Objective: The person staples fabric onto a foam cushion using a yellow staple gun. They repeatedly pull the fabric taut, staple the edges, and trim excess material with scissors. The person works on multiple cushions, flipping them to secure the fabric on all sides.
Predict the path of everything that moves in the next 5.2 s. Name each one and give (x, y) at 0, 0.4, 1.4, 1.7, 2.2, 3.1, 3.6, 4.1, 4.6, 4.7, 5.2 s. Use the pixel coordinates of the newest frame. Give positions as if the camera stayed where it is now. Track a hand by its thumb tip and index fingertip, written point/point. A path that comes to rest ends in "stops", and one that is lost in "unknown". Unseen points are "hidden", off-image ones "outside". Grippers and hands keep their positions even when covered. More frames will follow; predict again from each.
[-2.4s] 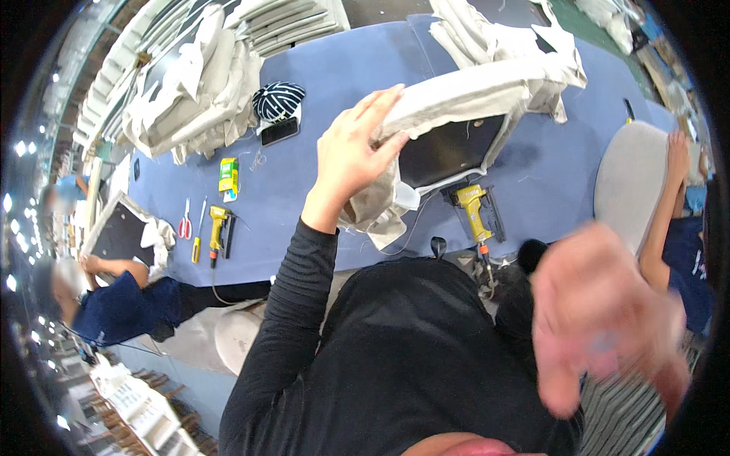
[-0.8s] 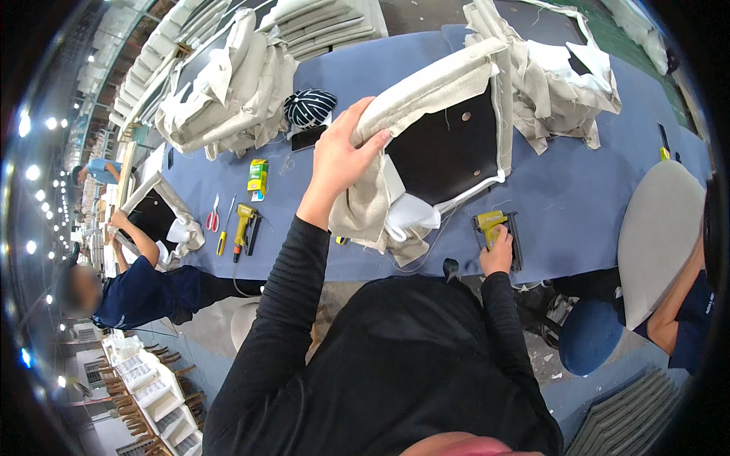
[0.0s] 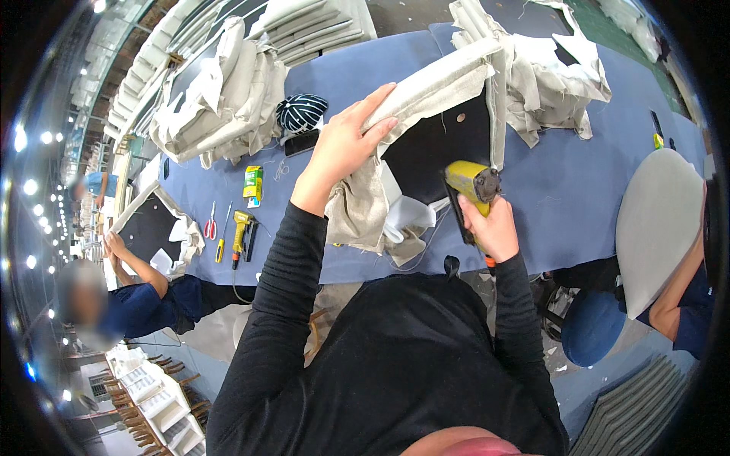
beige fabric-covered seat cushion: (422, 142) (426, 137) (428, 138) (422, 150) (459, 165) (395, 275) (430, 184) stops
yellow staple gun: (472, 192) (430, 163) (447, 170) (503, 218) (519, 223) stops
left hand: (394, 122)/(388, 86) (392, 134)/(398, 88) (393, 137)/(391, 90) (391, 140)/(382, 96) (427, 190)/(423, 133) (286, 220)/(307, 186) (257, 168)/(262, 146) (109, 229)/(90, 192) (132, 206)/(124, 191) (121, 206)/(105, 177) (129, 301)/(144, 297)
right hand: (462, 201)/(463, 201) (413, 186)/(421, 169) (430, 189)/(434, 170) (499, 231)/(511, 215) (567, 144)/(574, 126) (479, 243)/(464, 249) (491, 231)/(508, 209) (464, 240)/(502, 206) (460, 243)/(498, 212) (456, 240)/(494, 210) (453, 240)/(480, 206)

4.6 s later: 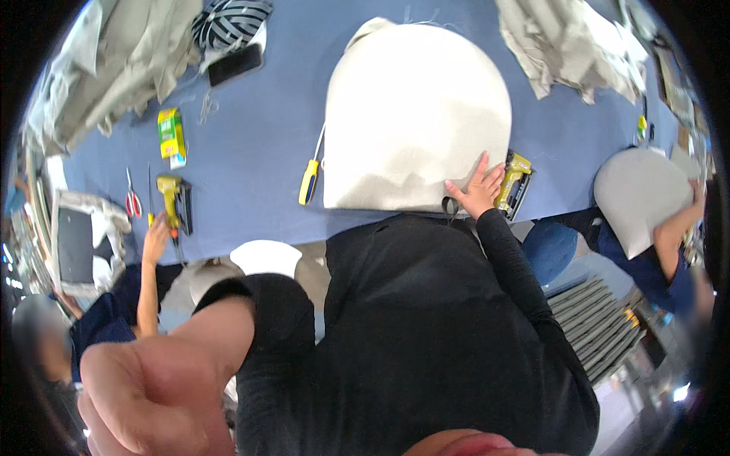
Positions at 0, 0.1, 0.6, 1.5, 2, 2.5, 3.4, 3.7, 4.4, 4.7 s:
yellow staple gun: (514, 182) (514, 182) (514, 182) (514, 182) (514, 182) (515, 174) (534, 175) stops
right hand: (443, 184)/(486, 154) (439, 181)/(483, 151) (437, 181)/(472, 149) (395, 33)/(393, 33) (421, 58)/(428, 38) (496, 173)/(517, 162) (513, 173)/(486, 163) (503, 150)/(480, 147) (499, 163)/(498, 153) (490, 149)/(510, 142)

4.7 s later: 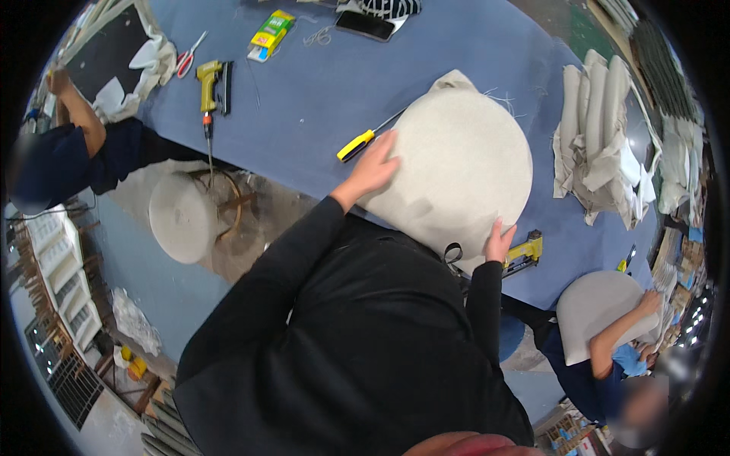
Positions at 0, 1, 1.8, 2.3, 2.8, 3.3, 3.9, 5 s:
beige fabric-covered seat cushion: (454, 173) (452, 173) (439, 175) (437, 172) (437, 163) (437, 163) (453, 162) (500, 48)
left hand: (403, 159)/(396, 130) (393, 186)/(368, 159) (415, 77)/(408, 75) (514, 158)/(515, 142) (486, 189)/(502, 175) (407, 146)/(411, 119) (402, 141)/(391, 122) (395, 177)/(394, 170)
right hand: (498, 218)/(513, 223) (496, 211)/(515, 223) (503, 219)/(510, 220) (500, 238)/(509, 227) (496, 225)/(508, 214) (505, 251)/(488, 232) (503, 224)/(499, 215) (460, 161)/(506, 181)

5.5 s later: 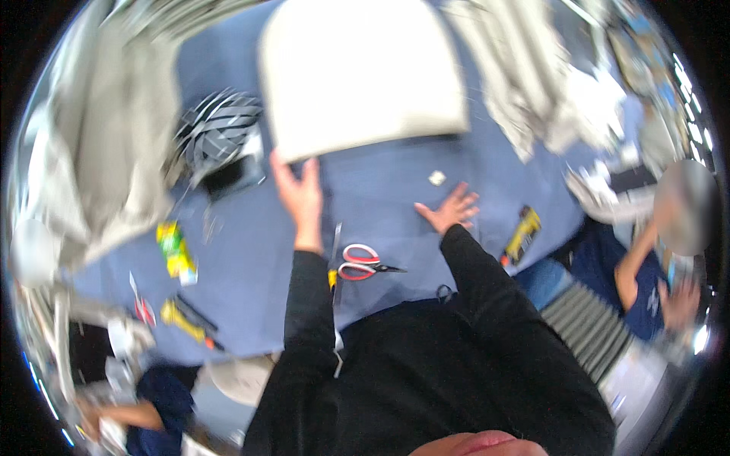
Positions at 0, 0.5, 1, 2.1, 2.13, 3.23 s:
beige fabric-covered seat cushion: (582, 57) (582, 57) (582, 57) (588, 98) (591, 114) (454, 325)
left hand: (311, 161)/(281, 146) (334, 228)/(322, 213) (376, 158)/(364, 151) (545, 97)/(524, 84) (546, 107)/(524, 91) (310, 302)/(302, 278)
right hand: (414, 207)/(466, 184) (406, 196)/(455, 179) (450, 213)/(479, 180) (441, 206)/(470, 176) (441, 206)/(470, 177) (509, 256)/(506, 239)

